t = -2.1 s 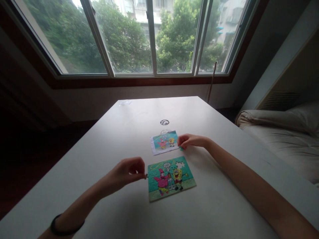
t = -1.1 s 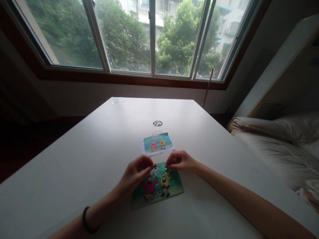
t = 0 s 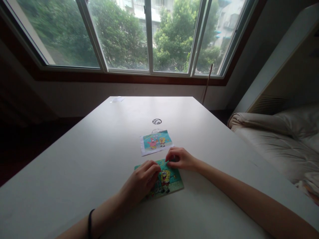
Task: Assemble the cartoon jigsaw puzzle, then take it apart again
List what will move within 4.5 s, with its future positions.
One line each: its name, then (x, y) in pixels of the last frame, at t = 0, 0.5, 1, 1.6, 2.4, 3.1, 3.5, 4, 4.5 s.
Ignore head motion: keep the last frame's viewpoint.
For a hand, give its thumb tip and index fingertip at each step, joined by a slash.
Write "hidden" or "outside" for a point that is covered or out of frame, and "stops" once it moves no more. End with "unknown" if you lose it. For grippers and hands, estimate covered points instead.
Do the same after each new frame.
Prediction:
small green jigsaw piece: hidden (156, 162) (158, 168) (154, 162) hidden hidden hidden hidden hidden
small green jigsaw piece: (168, 163) (166, 158) (161, 165) (165, 163) (170, 164) (169, 164) (169, 164) (168, 165) hidden
left hand: (158, 173)/(161, 175) (154, 161)/(152, 159) (158, 169)/(157, 165) (154, 162)/(155, 163) (154, 164)/(154, 166) (160, 170)/(165, 166) (160, 171)/(165, 168) (160, 173)/(164, 171) (160, 173)/(165, 171)
right hand: (169, 165)/(167, 163) (168, 159)/(167, 160) (162, 167)/(163, 167) (165, 160)/(164, 160) (169, 165)/(169, 163) stops

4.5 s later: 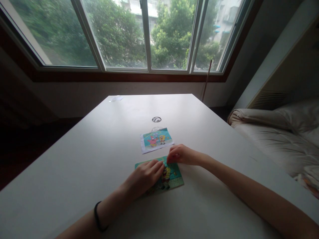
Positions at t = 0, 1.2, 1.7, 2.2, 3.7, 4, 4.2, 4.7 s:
small green jigsaw piece: hidden hidden (158, 155) (159, 157) (160, 159) (160, 159) (159, 161) (162, 166)
small green jigsaw piece: hidden hidden (168, 156) (165, 164) hidden hidden hidden hidden
left hand: (160, 170)/(166, 167) (161, 168)/(164, 166) (154, 159)/(154, 159) (156, 161)/(155, 161) (156, 163)/(157, 163) (156, 162)/(157, 162) (156, 164)/(158, 163) (159, 168)/(162, 169)
right hand: (169, 163)/(168, 164) (169, 163)/(168, 165) (169, 157)/(168, 157) (164, 165)/(165, 164) (166, 163)/(165, 162) (168, 155)/(166, 154) (166, 155)/(165, 155) (164, 167)/(165, 165)

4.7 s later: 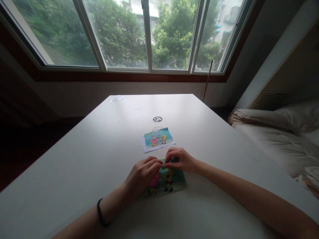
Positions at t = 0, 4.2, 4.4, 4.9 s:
left hand: (160, 168)/(163, 169) (162, 173)/(166, 173) stops
right hand: (165, 167)/(166, 165) (170, 165)/(167, 162) (170, 159)/(168, 160) (170, 163)/(168, 162)

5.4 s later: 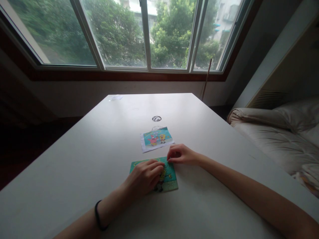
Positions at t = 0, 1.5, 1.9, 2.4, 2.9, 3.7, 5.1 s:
left hand: (161, 172)/(164, 173) (160, 172)/(168, 170) (160, 172)/(169, 170) (159, 170)/(163, 171) (151, 164)/(157, 164) (151, 166)/(159, 164) (155, 173)/(169, 161)
right hand: (169, 162)/(168, 161) (170, 162)/(170, 162) (170, 162)/(170, 162) (171, 159)/(168, 159) (171, 164)/(169, 161) (171, 171)/(169, 162) (172, 169)/(170, 162)

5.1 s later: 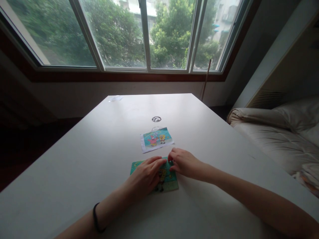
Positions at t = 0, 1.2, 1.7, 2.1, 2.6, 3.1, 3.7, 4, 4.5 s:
left hand: (155, 174)/(169, 162) (159, 174)/(170, 167) (158, 173)/(169, 168) (158, 173)/(169, 167) (163, 174)/(171, 166) (165, 182)/(172, 165) (145, 151)/(148, 139) (130, 142)/(133, 137) (149, 160)/(148, 140)
right hand: (172, 170)/(170, 162) (172, 170)/(171, 165) (171, 171)/(170, 164) (170, 147)/(170, 154) (171, 147)/(171, 154) (177, 138)/(175, 146) (179, 136)/(176, 144) (178, 137)/(176, 143) (169, 161)/(167, 150)

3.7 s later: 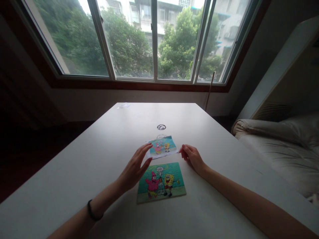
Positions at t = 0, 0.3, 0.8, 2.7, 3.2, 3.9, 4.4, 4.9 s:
cartoon jigsaw puzzle board: (161, 181) (161, 181) (162, 182) (162, 175) stops
left hand: (150, 158)/(154, 147) (136, 148)/(139, 143) (153, 167)/(153, 147) unknown
right hand: (183, 145)/(180, 153) (182, 145)/(180, 152) (173, 170)/(171, 159) (179, 155)/(178, 145) unknown

